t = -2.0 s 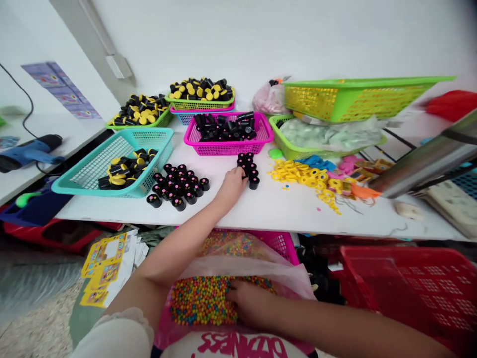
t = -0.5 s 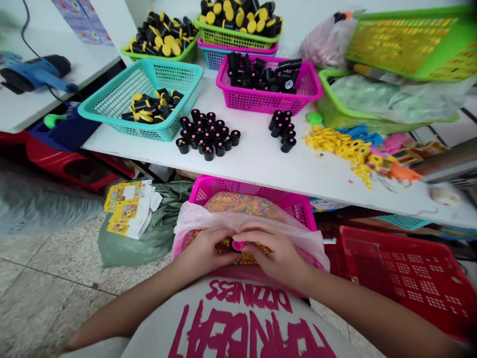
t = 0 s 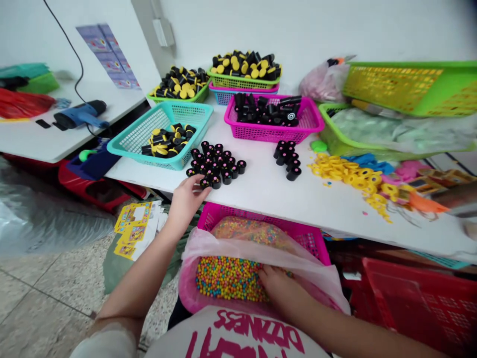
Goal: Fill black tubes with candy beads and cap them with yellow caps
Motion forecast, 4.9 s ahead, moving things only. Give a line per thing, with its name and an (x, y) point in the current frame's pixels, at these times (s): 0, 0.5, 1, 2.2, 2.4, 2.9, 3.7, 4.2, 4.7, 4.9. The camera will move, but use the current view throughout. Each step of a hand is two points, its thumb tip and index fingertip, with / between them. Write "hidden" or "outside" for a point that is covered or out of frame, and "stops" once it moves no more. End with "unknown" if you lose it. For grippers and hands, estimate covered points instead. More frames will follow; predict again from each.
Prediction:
black tube with pink dot: hidden (294, 153) (287, 151) (226, 283) (226, 283) (228, 283) (229, 284) (229, 282) (191, 215) (189, 178)
left hand: (210, 187)/(205, 175) (239, 173)/(239, 163) (287, 161)/(287, 153) (232, 293)/(236, 284) (235, 293)/(239, 280) (234, 291)/(241, 278) (236, 292)/(240, 274) (235, 290)/(240, 272) (203, 217)/(203, 204) (203, 184)/(190, 170)
right hand: (274, 283)/(257, 276) (254, 289)/(244, 280) (256, 285)/(247, 280) (239, 304)/(230, 287) (241, 308)/(231, 291) (247, 295)/(228, 299) (244, 255)/(234, 254) (239, 287)/(232, 286) (284, 284)/(275, 293) (270, 267)/(257, 265)

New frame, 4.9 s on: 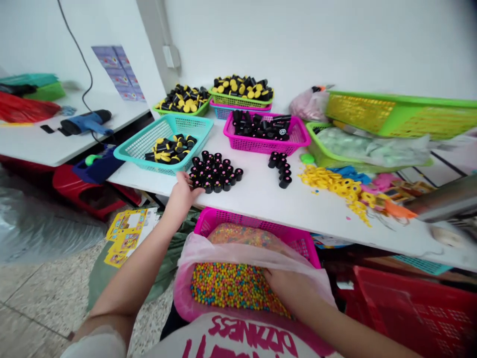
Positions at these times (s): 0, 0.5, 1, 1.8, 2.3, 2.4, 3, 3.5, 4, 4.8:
black tube with pink dot: (272, 162) (272, 162) (274, 160) (233, 293) (230, 286) (228, 284) (227, 286) (225, 285) (225, 289) (198, 189)
left hand: (203, 189)/(192, 176) (249, 184)/(243, 174) (277, 168)/(272, 162) (232, 302)/(238, 287) (230, 296)/(236, 281) (227, 294)/(233, 281) (227, 294)/(231, 283) (224, 296)/(229, 283) (225, 299)/(234, 286) (213, 194)/(202, 183)
right hand: (265, 270)/(253, 268) (246, 279)/(239, 281) (254, 281)/(246, 280) (252, 290)/(237, 280) (252, 296)/(239, 292) (256, 297)/(247, 296) (259, 289)/(250, 288) (246, 295)/(235, 291) (240, 292)/(229, 286) (252, 291)/(241, 290)

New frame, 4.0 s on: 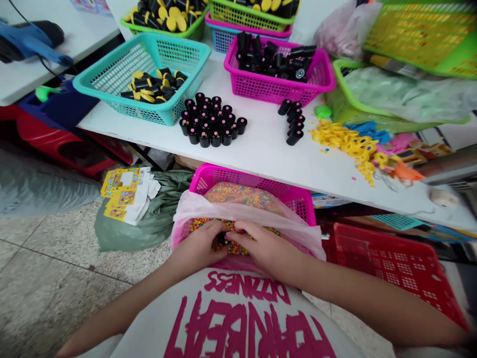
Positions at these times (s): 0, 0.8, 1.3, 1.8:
black tube with pink dot: (221, 239) (192, 140) hidden hidden
left hand: (222, 247)/(230, 236) (209, 147)/(196, 133) (218, 139)/(215, 137) (291, 105)/(293, 99)
right hand: (237, 242)/(226, 236) (246, 241)/(236, 239) (244, 244)/(236, 236) (244, 241)/(233, 236)

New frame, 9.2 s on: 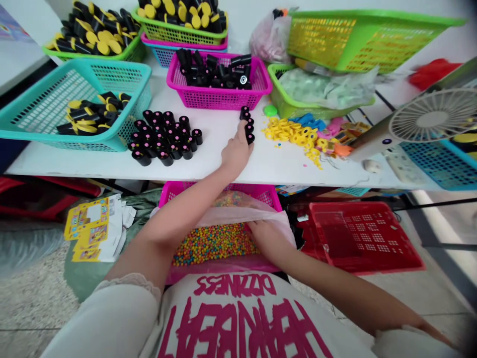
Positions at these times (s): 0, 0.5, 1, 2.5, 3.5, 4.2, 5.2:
black tube with pink dot: (250, 138) (209, 236) (205, 255) hidden (171, 157) stops
black tube with pink dot: hidden (247, 133) (247, 133) (247, 133) (207, 257) (203, 250) (160, 153)
small pink scoop: (238, 236) (229, 242) (218, 249) hidden hidden hidden hidden
left hand: (251, 146)/(248, 124) (209, 241)/(217, 227) (205, 260)/(212, 248) (199, 157)/(194, 147) (206, 266)/(213, 251) (205, 260)/(210, 243) (174, 165)/(163, 149)
right hand: (251, 230)/(242, 220) (235, 244)/(223, 246) (222, 251)/(209, 248) (225, 252)/(216, 253) (225, 247)/(207, 245) (213, 262)/(202, 254) (229, 255)/(219, 252)

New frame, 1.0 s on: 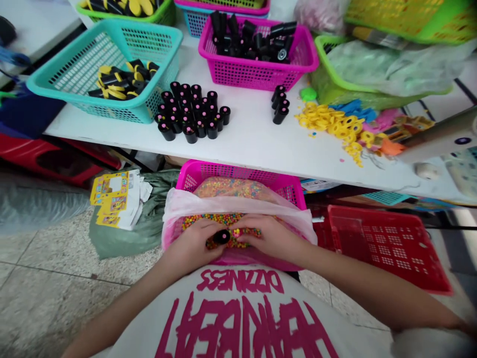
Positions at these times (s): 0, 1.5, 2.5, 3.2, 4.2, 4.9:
black tube with pink dot: (221, 238) hidden (195, 133) stops
black tube with pink dot: (280, 116) (280, 116) (223, 240) (220, 232) (185, 127) hidden
black tube with pink dot: hidden hidden (281, 108) (281, 108) (281, 108) (285, 93)
left hand: (221, 242)/(229, 232) (228, 135)/(224, 123) (222, 248)/(231, 234) (222, 242)/(228, 226) (198, 142)/(189, 123) (293, 113)/(293, 109)
right hand: (240, 236)/(227, 231) (239, 238)/(230, 237) (244, 233)/(225, 228) (233, 245)/(221, 235) (242, 242)/(232, 237) (245, 235)/(234, 234)

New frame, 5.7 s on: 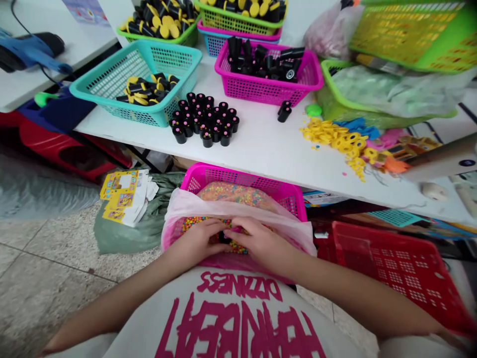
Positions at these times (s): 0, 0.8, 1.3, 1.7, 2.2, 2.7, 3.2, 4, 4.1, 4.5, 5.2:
black tube with pink dot: (224, 237) (195, 183) (199, 128) hidden hidden hidden hidden hidden hidden hidden hidden
black tube with pink dot: (284, 114) (284, 114) (284, 114) (289, 108) (280, 138) (210, 239) (215, 238) (194, 139) hidden hidden hidden
black tube with pink dot: hidden hidden hidden hidden (284, 107) (284, 107) (284, 107) (284, 107) (284, 107) (284, 107) (257, 176)
left hand: (231, 249)/(234, 235) (203, 189)/(202, 174) (208, 142)/(202, 121) (296, 117)/(291, 97) (278, 143)/(289, 127) (216, 244)/(221, 234) (217, 246)/(224, 236) (205, 144)/(197, 129) (205, 143)/(197, 130) (288, 122)/(292, 104) (269, 182)/(271, 171)
right hand: (235, 240)/(222, 235) (254, 244)/(244, 244) (230, 248)/(227, 244) (233, 238)/(223, 239) (236, 235)/(223, 234) (231, 239)/(221, 233) (222, 247)/(211, 238) (256, 228)/(248, 229) (250, 228)/(243, 227) (236, 239)/(232, 232) (246, 236)/(231, 233)

